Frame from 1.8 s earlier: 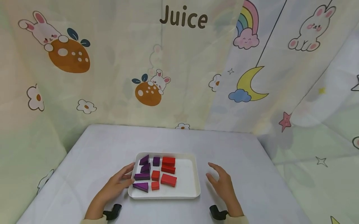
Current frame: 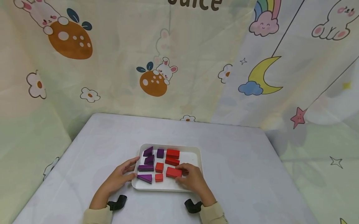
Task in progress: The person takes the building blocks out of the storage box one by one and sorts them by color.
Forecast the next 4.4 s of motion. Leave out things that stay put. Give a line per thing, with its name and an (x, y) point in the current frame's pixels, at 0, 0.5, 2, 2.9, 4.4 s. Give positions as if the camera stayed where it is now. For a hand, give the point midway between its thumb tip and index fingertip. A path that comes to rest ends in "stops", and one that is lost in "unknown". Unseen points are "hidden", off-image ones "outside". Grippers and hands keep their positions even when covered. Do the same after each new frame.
red arch block: (174, 172) (186, 165) (210, 151) stops
right hand: (177, 176) (189, 167) (214, 153) (214, 148) (166, 172)

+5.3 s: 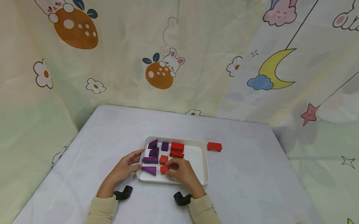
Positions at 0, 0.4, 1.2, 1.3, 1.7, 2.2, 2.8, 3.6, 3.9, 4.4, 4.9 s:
small red cube: (164, 170) (170, 165) (196, 156) (199, 154) (212, 149) (225, 145) (227, 147) stops
right hand: (167, 172) (172, 167) (197, 157) (201, 156) (214, 149) (227, 144) (230, 147) (232, 142) (223, 140) (204, 143) (187, 148)

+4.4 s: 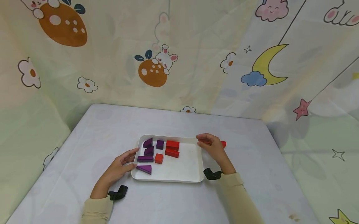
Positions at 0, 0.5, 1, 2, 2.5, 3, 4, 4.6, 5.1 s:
thin red block: (172, 153) (172, 153) (172, 153) (179, 147) (196, 141) (216, 138) (235, 143) (234, 146) (234, 146)
right hand: (199, 141) (182, 146) (177, 155) (184, 147) (202, 141) (222, 139) (241, 144) (241, 146) (237, 140)

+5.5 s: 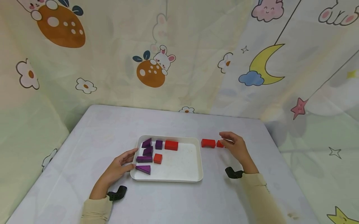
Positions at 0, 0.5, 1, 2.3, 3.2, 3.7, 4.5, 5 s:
thick red rectangular block: (172, 145) (172, 145) (172, 145) (172, 145) (183, 138) (203, 137) (238, 139) (248, 140)
right hand: (222, 138) (203, 136) (188, 138) (175, 146) (188, 137) (208, 137) (244, 138) (254, 139)

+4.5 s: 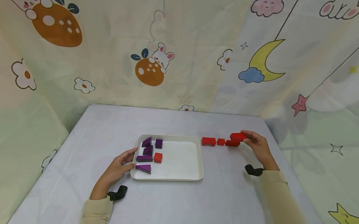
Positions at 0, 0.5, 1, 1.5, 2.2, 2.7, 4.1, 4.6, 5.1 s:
thick red rectangular block: (238, 137) (248, 138) (248, 142) (247, 143) stops
right hand: (245, 136) (255, 137) (253, 142) (255, 141) (245, 136) (230, 136) (178, 148) (165, 155) (159, 158)

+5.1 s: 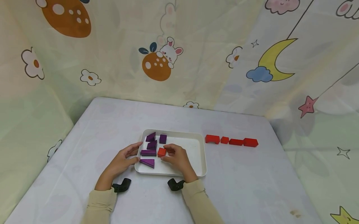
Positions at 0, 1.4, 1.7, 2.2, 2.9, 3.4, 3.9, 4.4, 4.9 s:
larger red cube: (162, 152) (200, 144) (210, 144) (210, 148) stops
right hand: (163, 154) (203, 144) (212, 144) (213, 148) (214, 141) (200, 134) (180, 135) (169, 138) (166, 140)

